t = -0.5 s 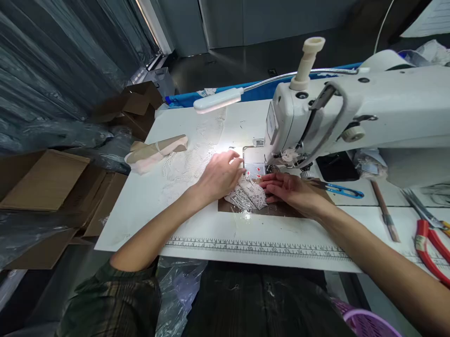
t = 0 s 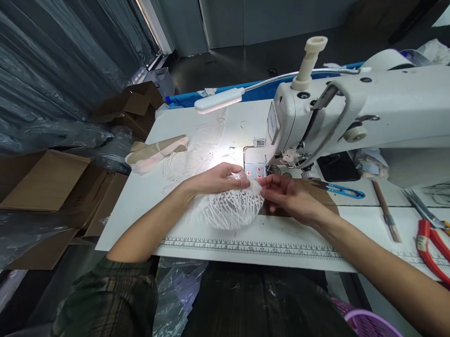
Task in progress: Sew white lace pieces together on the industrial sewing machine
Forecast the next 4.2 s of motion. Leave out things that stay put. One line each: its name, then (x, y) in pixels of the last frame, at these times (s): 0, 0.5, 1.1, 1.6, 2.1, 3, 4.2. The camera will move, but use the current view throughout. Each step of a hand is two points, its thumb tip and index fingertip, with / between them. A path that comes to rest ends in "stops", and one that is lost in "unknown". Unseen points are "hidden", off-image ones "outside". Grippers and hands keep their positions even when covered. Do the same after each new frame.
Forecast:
white lace piece: (233, 205) (242, 196) (242, 197) (241, 198) (241, 199) (239, 203) (245, 200)
left hand: (251, 185)/(244, 187) (251, 185)/(254, 178) (252, 185)/(251, 187) (255, 187)/(252, 186) (254, 186)/(253, 188) (253, 187)/(260, 181) (242, 193)/(246, 179)
right hand: (259, 193)/(259, 187) (259, 185)/(260, 181) (254, 189)/(256, 177) (257, 186)/(255, 179) (256, 188)/(248, 179) (255, 192)/(256, 187) (265, 193)/(262, 184)

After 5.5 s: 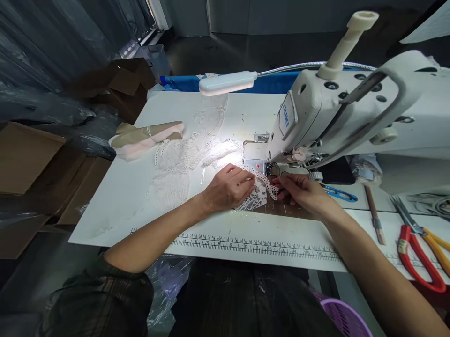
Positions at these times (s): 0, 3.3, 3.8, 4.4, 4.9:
white lace piece: (255, 190) hidden (235, 179) stops
right hand: (276, 178)/(272, 185) (298, 232)/(279, 219) outside outside (344, 180)/(336, 176)

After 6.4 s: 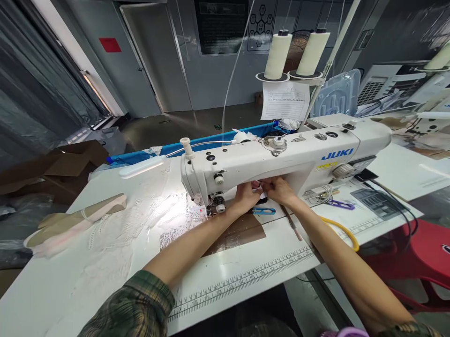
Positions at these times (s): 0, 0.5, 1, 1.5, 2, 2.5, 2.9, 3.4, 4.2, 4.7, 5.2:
white lace piece: (179, 227) (179, 227) (179, 227) (179, 227) (179, 227) (179, 227) (179, 227) (179, 227) (184, 245) (174, 256) (174, 256)
small white fabric strip: (257, 188) (259, 220) (242, 218) (246, 222) (248, 227) (241, 234) (237, 239) (235, 239) (228, 234) (216, 236) (214, 236)
bundle of white fabric strips: (267, 185) (268, 186) (270, 187) (283, 194) (285, 199) (282, 197) (279, 202) (281, 191) (269, 193) stops
left hand: (260, 191)/(258, 190) (260, 223)/(262, 225) (241, 217)/(242, 218) (244, 220)/(244, 220) (245, 223)/(246, 219) (240, 230)/(237, 234) (238, 234)/(235, 237) (234, 235)/(235, 236) (189, 247)/(193, 238) (211, 240)/(213, 220) (212, 238)/(213, 231)
right hand: (263, 186)/(256, 183) (266, 185)/(260, 181) (272, 188)/(270, 182) (290, 201)/(284, 199) (301, 217)/(292, 206) (291, 215)/(284, 206) (289, 218)/(286, 214) (285, 202)/(283, 197) (246, 237)/(236, 237) (238, 240)/(230, 243) (225, 252)/(221, 231)

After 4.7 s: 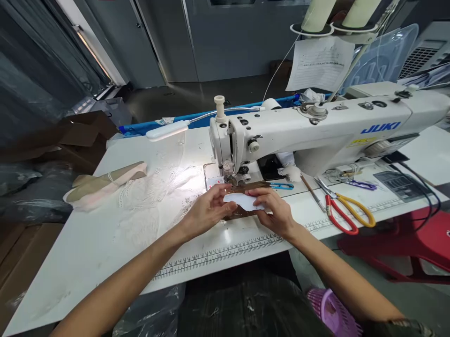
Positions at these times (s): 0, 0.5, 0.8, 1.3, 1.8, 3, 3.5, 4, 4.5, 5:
white lace piece: (193, 203) (193, 203) (193, 203) (193, 203) (193, 203) (193, 203) (193, 203) (193, 203) (193, 203) (213, 209)
small white fabric strip: (243, 200) (240, 200) (222, 206) (224, 196) (224, 187) (226, 189) (226, 186) (222, 177) (220, 172) (220, 172)
left hand: (238, 204)/(235, 188) (237, 202)/(235, 197) (230, 202)/(228, 204) (221, 188)/(219, 191) (220, 181)/(218, 185) (222, 193)/(224, 183) (221, 191)/(223, 180) (214, 185)/(221, 181) (204, 190)/(209, 190) (222, 197)/(217, 183)
right hand: (260, 207)/(254, 208) (247, 216)/(245, 198) (229, 214)/(229, 210) (231, 205)/(230, 207) (231, 203)/(224, 202) (233, 202)/(224, 196) (231, 202)/(225, 193) (240, 196)/(233, 190) (242, 196)/(235, 190) (244, 191)/(238, 190)

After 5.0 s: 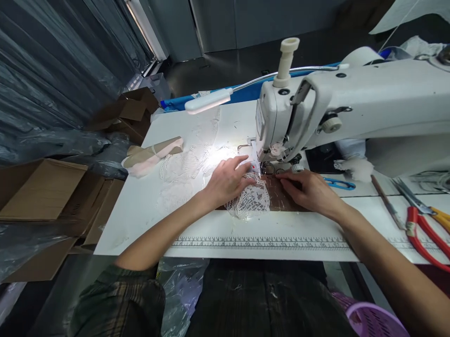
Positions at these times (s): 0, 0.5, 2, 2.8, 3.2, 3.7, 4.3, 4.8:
white lace piece: (250, 198) (249, 191) (253, 189) (252, 186) stops
left hand: (257, 184)/(252, 168) (250, 189)/(249, 171) (258, 190)/(261, 190) (256, 191)/(259, 191) (257, 190)/(259, 190) (256, 192)/(256, 192) (256, 189)/(259, 189) (256, 189)/(260, 187)
right hand: (284, 182)/(276, 179) (270, 187)/(271, 192) (268, 193)/(267, 193) (271, 185)/(260, 177) (274, 187)/(260, 181) (278, 181)/(266, 177) stops

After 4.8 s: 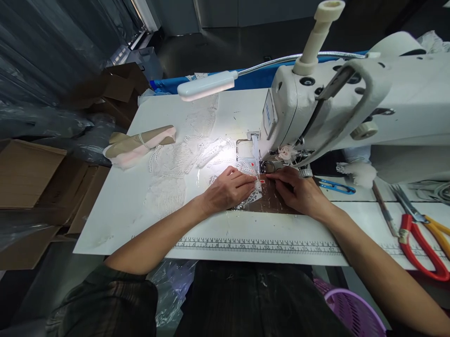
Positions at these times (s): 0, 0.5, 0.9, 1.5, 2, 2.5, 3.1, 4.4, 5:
left hand: (254, 189)/(259, 187) (254, 191)/(258, 188) (255, 192)/(258, 188) (254, 191)/(257, 180) (254, 190)/(257, 181) (256, 188)/(258, 178) (255, 184)/(261, 178) stops
right hand: (278, 185)/(264, 177) (274, 195)/(260, 185) (271, 198)/(257, 193) (271, 198)/(257, 193) (271, 198)/(257, 192) (270, 195)/(257, 190) stops

